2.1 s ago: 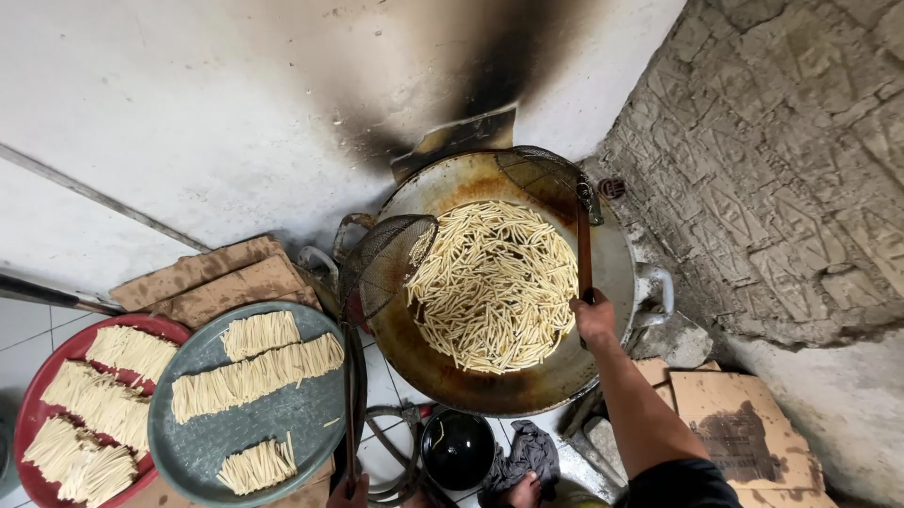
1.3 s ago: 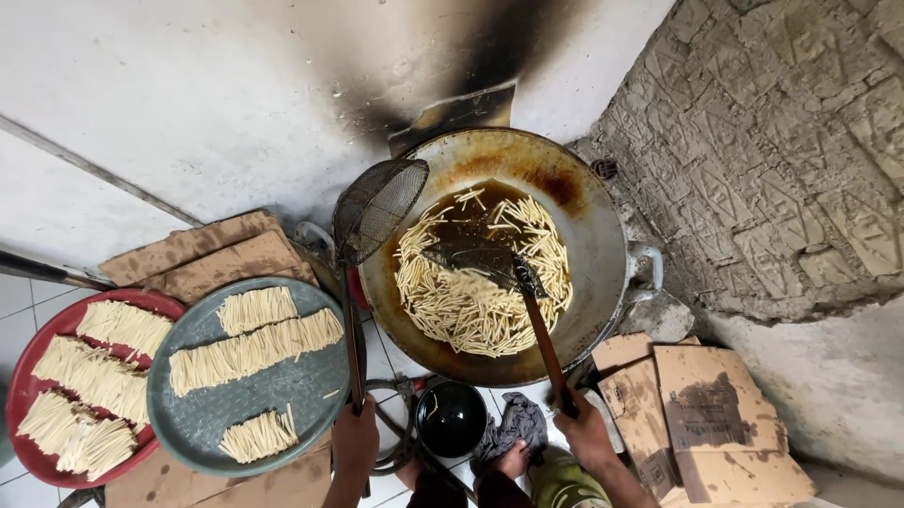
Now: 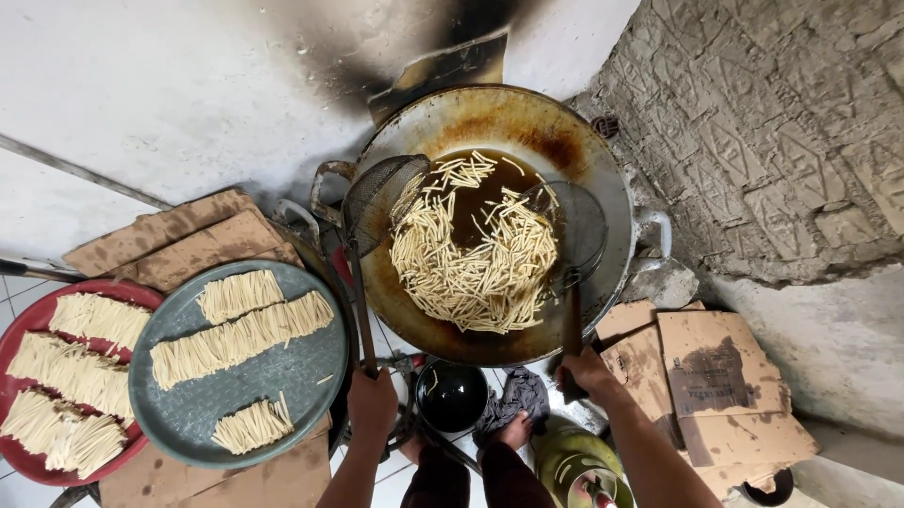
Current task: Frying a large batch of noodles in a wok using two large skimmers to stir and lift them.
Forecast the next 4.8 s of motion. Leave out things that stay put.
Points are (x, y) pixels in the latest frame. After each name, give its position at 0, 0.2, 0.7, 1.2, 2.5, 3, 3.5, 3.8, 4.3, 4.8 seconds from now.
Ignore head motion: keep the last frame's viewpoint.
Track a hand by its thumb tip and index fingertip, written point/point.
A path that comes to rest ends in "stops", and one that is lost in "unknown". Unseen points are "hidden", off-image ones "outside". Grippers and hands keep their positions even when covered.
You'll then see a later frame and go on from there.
fine-mesh skimmer with brown wooden handle: (355, 250) (357, 248) (321, 237) (316, 238) (348, 209) (400, 200) (432, 203) (401, 215) (339, 268) (330, 274)
wire skimmer with reddish wooden handle: (572, 268) (513, 301) (473, 267) (468, 267) (479, 288) (541, 245) (573, 252) (567, 275) (553, 296) (580, 295)
batch of fried noodles: (473, 265) (460, 258) (418, 244) (398, 269) (439, 243) (443, 266) (469, 288) (487, 277) (489, 266) (477, 285)
left hand: (383, 367)/(377, 373) (385, 366)/(381, 371) (349, 348)/(347, 355) (337, 344)/(339, 353) (324, 374)/(320, 360) (344, 377)/(341, 362) (365, 387)/(356, 368) (375, 397)/(371, 386) (361, 410)/(360, 401) (346, 412)/(349, 407)
right hand: (561, 363)/(560, 371) (504, 380)/(507, 382) (457, 397)/(463, 378) (471, 434)/(477, 411) (474, 427)/(485, 389) (505, 445)/(533, 393) (544, 452)/(567, 399) (566, 446)/(581, 394) (570, 438)/(571, 386) (576, 505)/(610, 470)

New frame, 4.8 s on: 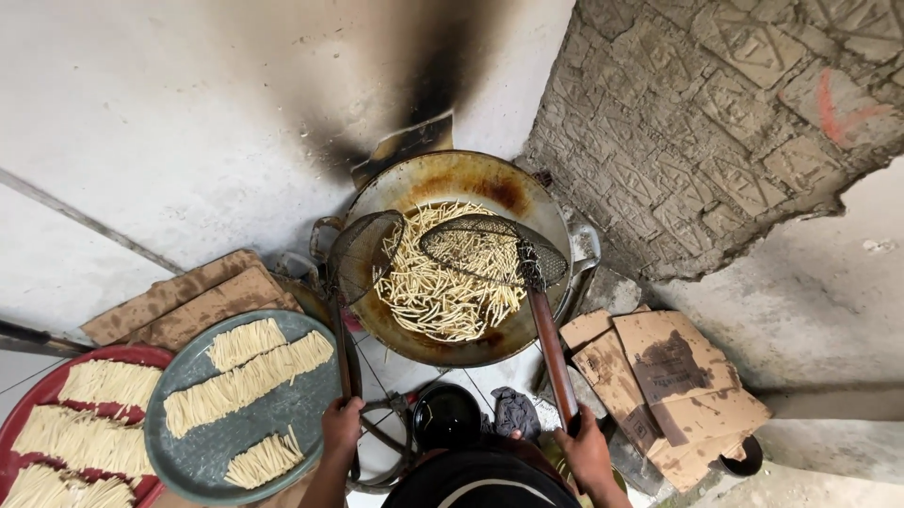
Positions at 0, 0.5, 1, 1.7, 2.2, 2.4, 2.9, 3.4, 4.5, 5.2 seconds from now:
fine-mesh skimmer with brown wooden handle: (336, 288) (332, 285) (341, 292) (317, 303) (324, 298) (327, 294) (325, 294) (332, 295) (328, 297) (315, 303)
wire skimmer with reddish wooden handle: (530, 271) (543, 300) (566, 311) (551, 319) (551, 318) (552, 314) (551, 314) (559, 309) stops
left hand: (359, 402)/(360, 402) (348, 409)/(350, 409) (343, 413)/(339, 413) (334, 415)/(335, 421) (343, 412)/(344, 422) (345, 410)/(344, 421) (341, 415)/(343, 427) stops
right hand: (556, 432)/(579, 403) (557, 442)/(554, 432) (570, 466)/(566, 448) (569, 457)/(565, 447) (571, 457)/(567, 446) (572, 454)/(568, 445) (568, 447)/(563, 442) (572, 449)/(568, 444) (569, 446)/(567, 447) (572, 442)/(581, 456)

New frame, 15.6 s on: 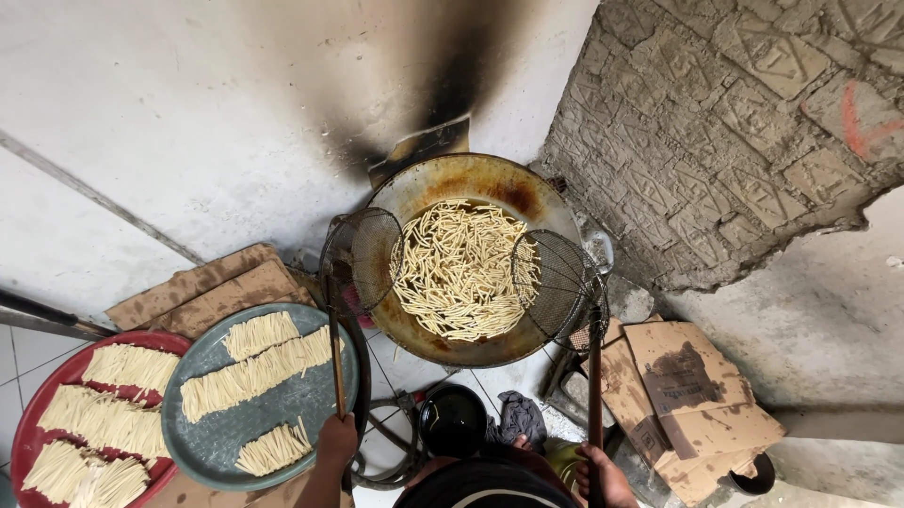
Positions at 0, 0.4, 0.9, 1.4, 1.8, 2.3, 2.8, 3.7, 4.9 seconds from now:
fine-mesh skimmer with brown wooden handle: (335, 298) (333, 298) (363, 277) (465, 277) (492, 320) (469, 335) (469, 293) (422, 302) (412, 311)
wire skimmer with reddish wooden handle: (592, 308) (589, 307) (560, 294) (507, 322) (505, 325) (483, 335) (488, 289) (440, 292) (430, 304)
left hand: (350, 409)/(349, 423) (350, 409)/(348, 420) (387, 391)/(390, 403) (487, 407)/(487, 420) (510, 421)/(515, 437) (507, 404)/(490, 425) (505, 393)/(512, 388) (453, 391)/(452, 393) (453, 410)/(447, 408)
right hand: (583, 443)/(577, 452) (579, 442)/(584, 449) (563, 416)/(560, 421) (512, 414)/(508, 420) (506, 418)/(514, 441) (491, 433)/(486, 422) (494, 420)/(503, 391) (592, 473)/(598, 486) outside

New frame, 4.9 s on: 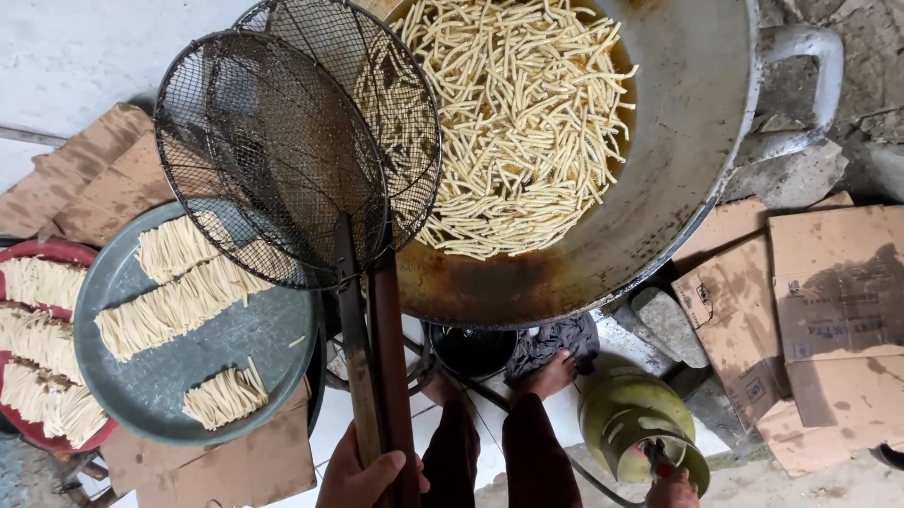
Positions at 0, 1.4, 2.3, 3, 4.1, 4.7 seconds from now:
left hand: (401, 452)/(401, 427) (393, 455)/(393, 432) (392, 458)/(389, 435) (393, 462)/(393, 439) (399, 469)/(397, 440) (389, 468)/(383, 434)
right hand: (657, 461)/(680, 467) (666, 422)/(668, 426) (573, 353)/(591, 354) (658, 470)/(684, 476) (615, 430)/(617, 436) (623, 430)/(628, 440)

